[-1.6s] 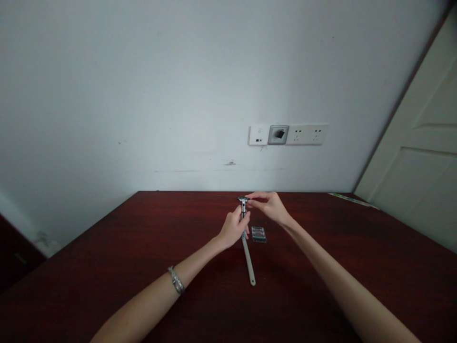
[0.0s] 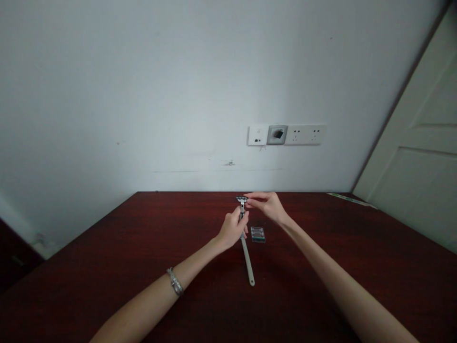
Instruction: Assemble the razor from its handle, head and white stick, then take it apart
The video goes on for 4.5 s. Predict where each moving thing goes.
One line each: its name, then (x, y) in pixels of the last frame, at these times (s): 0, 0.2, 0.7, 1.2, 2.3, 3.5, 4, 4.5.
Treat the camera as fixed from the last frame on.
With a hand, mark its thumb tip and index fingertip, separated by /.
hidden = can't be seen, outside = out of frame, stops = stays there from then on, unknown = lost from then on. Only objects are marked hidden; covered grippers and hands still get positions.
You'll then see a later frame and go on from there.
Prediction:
grey and black razor handle: (242, 214) (242, 214) (242, 215) (242, 215) (241, 214) (235, 202) (240, 205) (240, 207)
teal razor head: (242, 198) (242, 198) (242, 198) (242, 199) (242, 198) (231, 186) (237, 182) (236, 184)
left hand: (250, 214)/(248, 216) (250, 214)/(248, 216) (250, 214)/(249, 215) (250, 213)/(248, 217) (248, 213)/(247, 216) (244, 201)/(241, 205) (240, 199)/(245, 201) (240, 200)/(242, 201)
right hand: (247, 201)/(245, 196) (247, 202)/(245, 197) (247, 202)/(244, 198) (247, 202)/(244, 199) (249, 201)/(245, 191) (238, 220)/(245, 228) (239, 219)/(239, 225) (243, 218)/(240, 223)

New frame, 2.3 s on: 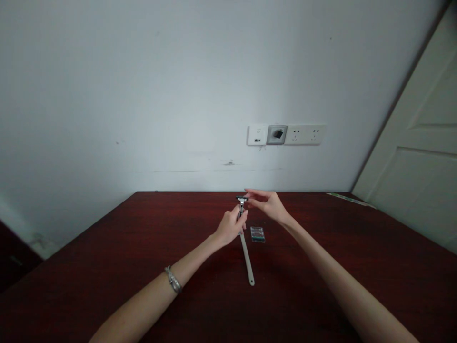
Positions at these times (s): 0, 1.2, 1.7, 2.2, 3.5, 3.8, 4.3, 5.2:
grey and black razor handle: (241, 213) (235, 201) (240, 204) (239, 206) (235, 233) (233, 239) stops
teal razor head: (242, 198) (231, 186) (237, 182) (235, 184) (233, 216) (231, 222) stops
left hand: (247, 213)/(246, 216) (243, 200)/(240, 204) (240, 199)/(244, 200) (240, 200)/(241, 201) (221, 196)/(219, 214) (220, 198)/(218, 215) (222, 203)/(219, 218) (222, 210)/(217, 220)
right hand: (249, 201)/(244, 191) (238, 220)/(244, 227) (239, 219)/(239, 224) (242, 218)/(240, 223) (236, 241)/(239, 245) (234, 249)/(236, 250) (232, 251)/(235, 249) (231, 253)/(234, 251)

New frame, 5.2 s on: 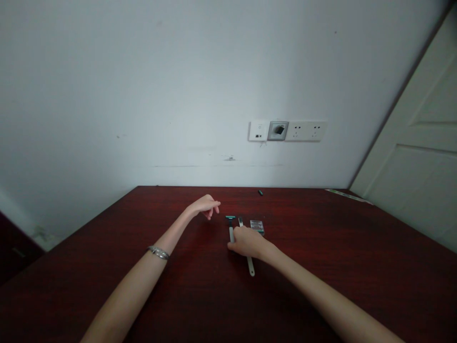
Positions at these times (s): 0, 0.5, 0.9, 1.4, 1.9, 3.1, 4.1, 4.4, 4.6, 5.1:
left hand: (222, 204)/(218, 214) (221, 205)/(218, 215) (221, 205)/(218, 214) (224, 210)/(219, 215) (223, 209)/(216, 215) (218, 201)/(217, 207) (215, 195)/(216, 201) stops
right hand: (231, 245)/(234, 242) (231, 246)/(235, 244) (242, 227)/(246, 230) (262, 241)/(250, 215) (263, 236)/(251, 215) (243, 235)/(247, 241) (268, 196)/(264, 189) (265, 195)/(258, 188) stops

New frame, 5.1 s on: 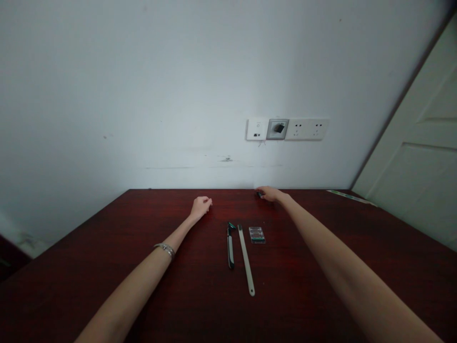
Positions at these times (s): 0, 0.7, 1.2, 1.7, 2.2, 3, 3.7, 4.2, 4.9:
small dark razor cartridge: (259, 194) (263, 191) (257, 206) (256, 213) (249, 218) (245, 208) (248, 203) (255, 210) (257, 233)
left hand: (211, 200)/(212, 206) (210, 199)/(211, 205) (212, 199)/(212, 205) (222, 202)/(222, 206) (246, 213)/(242, 218) (245, 204)/(241, 210) (248, 202)/(247, 207) (224, 187)/(225, 191) (223, 192)/(223, 195)
right hand: (262, 198)/(254, 192) (261, 196)/(260, 188) (257, 210)/(258, 200) (256, 218)/(256, 206) (251, 225)/(245, 209) (253, 211)/(256, 210) (253, 209)/(253, 208) (261, 213)/(260, 214) (267, 232)/(264, 234)

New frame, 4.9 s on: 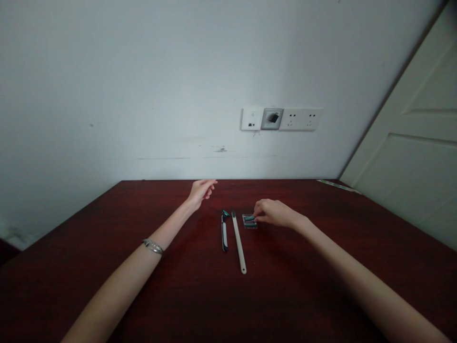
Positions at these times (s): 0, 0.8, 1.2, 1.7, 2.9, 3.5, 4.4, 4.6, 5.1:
grey and black razor handle: (224, 232) (224, 232) (224, 232) (224, 232) (224, 237) (228, 222) (292, 204) (314, 211) (321, 220)
teal razor head: (226, 213) (226, 213) (226, 213) (226, 213) (226, 217) (228, 201) (286, 185) (310, 194) (313, 204)
left hand: (216, 180)/(217, 184) (217, 181)/(218, 185) (217, 182)/(218, 186) (218, 185)/(218, 187) (227, 228)/(219, 229) (230, 212)/(224, 219) (245, 200)/(241, 208) (237, 197)/(235, 204) (228, 211)/(227, 218)
right hand: (258, 218)/(256, 220) (256, 220)/(254, 221) (255, 217)/(254, 219) (259, 201)/(259, 203) (250, 238)/(252, 241) (242, 230)/(249, 236) (291, 214)/(298, 222) (313, 219)/(320, 227) (321, 227)/(329, 234)

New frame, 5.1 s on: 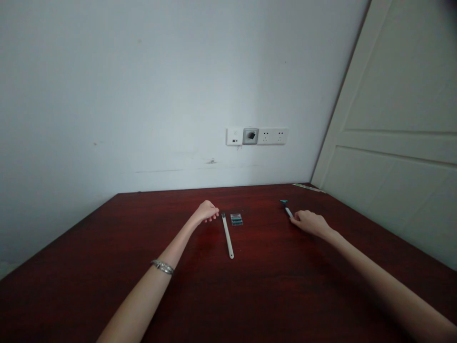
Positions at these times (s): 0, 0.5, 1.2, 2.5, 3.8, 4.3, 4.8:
long white stick brush: (228, 235) (228, 235) (228, 236) (228, 227) (261, 203) (300, 217) (300, 217)
left hand: (218, 211)/(218, 217) (219, 218)/(219, 224) (224, 224)/(221, 228) (227, 209)/(222, 209) (235, 190)/(231, 196) (231, 211)/(228, 211) (234, 225)/(231, 216)
right hand: (291, 218)/(298, 225) (289, 218)/(298, 224) (289, 219)/(296, 225) (246, 226)/(255, 232) (261, 212)/(267, 218) (299, 221)/(304, 229) (299, 220)/(306, 227)

